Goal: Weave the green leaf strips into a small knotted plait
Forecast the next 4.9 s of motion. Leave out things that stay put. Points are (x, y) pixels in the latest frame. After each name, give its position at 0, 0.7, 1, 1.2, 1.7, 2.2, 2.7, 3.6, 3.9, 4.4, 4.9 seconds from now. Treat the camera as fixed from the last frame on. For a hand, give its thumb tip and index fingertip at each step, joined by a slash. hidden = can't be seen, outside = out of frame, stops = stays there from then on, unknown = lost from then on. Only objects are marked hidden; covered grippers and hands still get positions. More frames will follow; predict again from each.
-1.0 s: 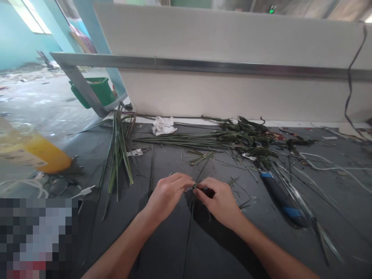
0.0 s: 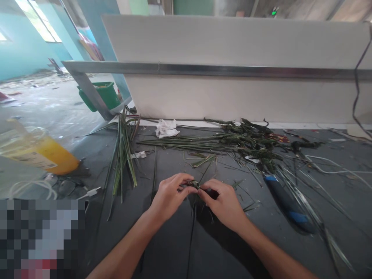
woven green leaf plait: (196, 188) (196, 190) (196, 188) (197, 190) (198, 193) (199, 194) (198, 188) (196, 176) stops
left hand: (193, 189)/(194, 181) (189, 185)/(197, 186) (187, 184)/(193, 186) (187, 187)/(196, 187) (190, 189)/(198, 187) (192, 188)/(197, 188) (191, 186)/(196, 186) (188, 170)/(192, 175) (185, 168)/(192, 172) (188, 168)/(194, 171) (189, 169)/(193, 174)
right hand: (201, 190)/(199, 195) (200, 191)/(198, 195) (200, 192)/(198, 196) (199, 190)/(200, 197) (201, 191)/(199, 195) (202, 190)/(199, 194) (202, 188)/(198, 190) (198, 177)/(194, 177) (198, 177)/(194, 177) (198, 177)/(193, 175) (199, 176)/(192, 174)

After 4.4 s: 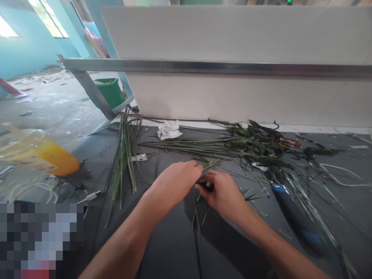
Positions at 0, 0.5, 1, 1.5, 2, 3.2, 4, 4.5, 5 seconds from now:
woven green leaf plait: (199, 185) (199, 186) (199, 184) (198, 184) (196, 189) (200, 188) (201, 181) (203, 189) (201, 193)
left hand: (189, 178)/(196, 181) (191, 179)/(196, 183) (189, 177)/(195, 182) (192, 176)/(197, 181) (189, 181)/(199, 184) (199, 182)/(201, 179) (203, 170)/(203, 170) (204, 182)/(200, 191) (203, 191)/(200, 190)
right hand: (200, 186)/(195, 184) (202, 185)/(194, 183) (201, 185)/(194, 184) (202, 185)/(196, 184) (197, 190)/(194, 189) (197, 187)/(196, 190) (201, 180)/(202, 184) (204, 186)/(204, 188) (202, 193)/(201, 193)

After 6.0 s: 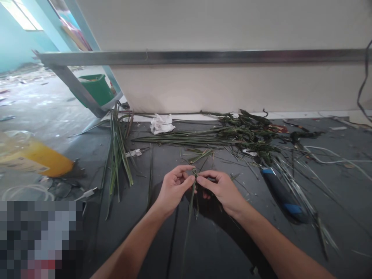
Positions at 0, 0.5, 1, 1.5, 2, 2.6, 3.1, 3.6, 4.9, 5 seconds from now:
woven green leaf plait: (195, 181) (198, 180) (201, 185) (201, 184) (202, 183) (202, 182) (202, 183) (201, 183) (204, 187) (203, 186)
left hand: (197, 177)/(195, 169) (196, 179)/(197, 168) (198, 181)/(196, 165) (198, 182)/(199, 173) (197, 184)/(199, 172) (196, 180)/(199, 172) (197, 181)/(198, 173) (197, 182)/(198, 172) (201, 191)/(204, 179) (201, 190)/(203, 177)
right hand: (196, 179)/(195, 182) (197, 176)/(196, 179) (199, 174)/(199, 179) (201, 173)/(200, 177) (202, 174)/(200, 176) (201, 175)/(198, 178) (201, 174)/(200, 179) (200, 176)/(198, 179) (202, 178)/(201, 184) (201, 177)/(201, 184)

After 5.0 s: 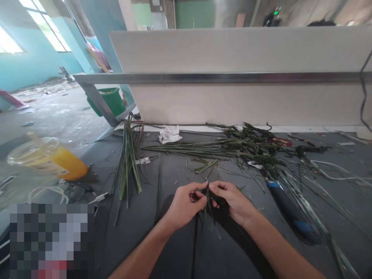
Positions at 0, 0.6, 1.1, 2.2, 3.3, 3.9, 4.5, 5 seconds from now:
woven green leaf plait: (210, 195) (211, 193) (213, 190) (209, 190) (206, 191) (204, 190) stops
left hand: (208, 200)/(210, 187) (166, 173)/(166, 171) (163, 170)/(162, 166) (202, 198)/(204, 193) (203, 195)/(204, 193) (201, 193)/(202, 193) (197, 193)/(199, 196) (202, 190)/(200, 187)
right hand: (209, 186)/(208, 193) (212, 182)/(213, 187) (213, 180)/(214, 186) (211, 181)/(211, 189) (207, 185)/(206, 190) (204, 188)/(204, 188) stops

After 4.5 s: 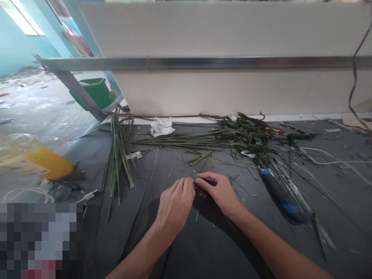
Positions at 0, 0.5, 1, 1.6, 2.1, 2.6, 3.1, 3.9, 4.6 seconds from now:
long thin green leaf strip: (146, 190) (146, 190) (146, 190) (146, 190) (146, 190) (146, 190) (146, 190) (146, 190) (129, 198)
left hand: (190, 186)/(192, 188) (194, 182)/(192, 180) (199, 189)/(198, 179) (196, 182)/(197, 176) (183, 170)/(179, 164) (195, 182)/(195, 178) (193, 183)/(195, 180) (193, 184)/(195, 179) (145, 173)/(142, 169)

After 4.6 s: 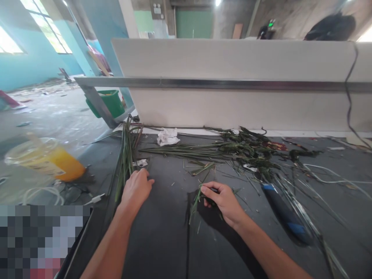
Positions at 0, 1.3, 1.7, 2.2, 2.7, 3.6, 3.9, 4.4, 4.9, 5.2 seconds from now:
long thin green leaf strip: (134, 203) (180, 243) (191, 234) (192, 226) (191, 225) (186, 220) (185, 226) (182, 230) (180, 231) (179, 232)
left hand: (151, 180)/(148, 176) (202, 205)/(195, 207) (202, 195)/(199, 200) (202, 202)/(200, 189) (200, 202)/(201, 190) (200, 192)/(196, 191) (200, 191)/(198, 195) (201, 191)/(199, 195) (201, 192)/(197, 198) (201, 192)/(197, 199)
right hand: (200, 188)/(200, 192) (201, 188)/(201, 189) (200, 189)/(200, 191) (203, 185)/(202, 187) (206, 182)/(204, 186) (203, 186)/(202, 188) (200, 188)/(200, 189) (200, 189)/(200, 189) (203, 187)/(201, 188) (203, 186)/(201, 190)

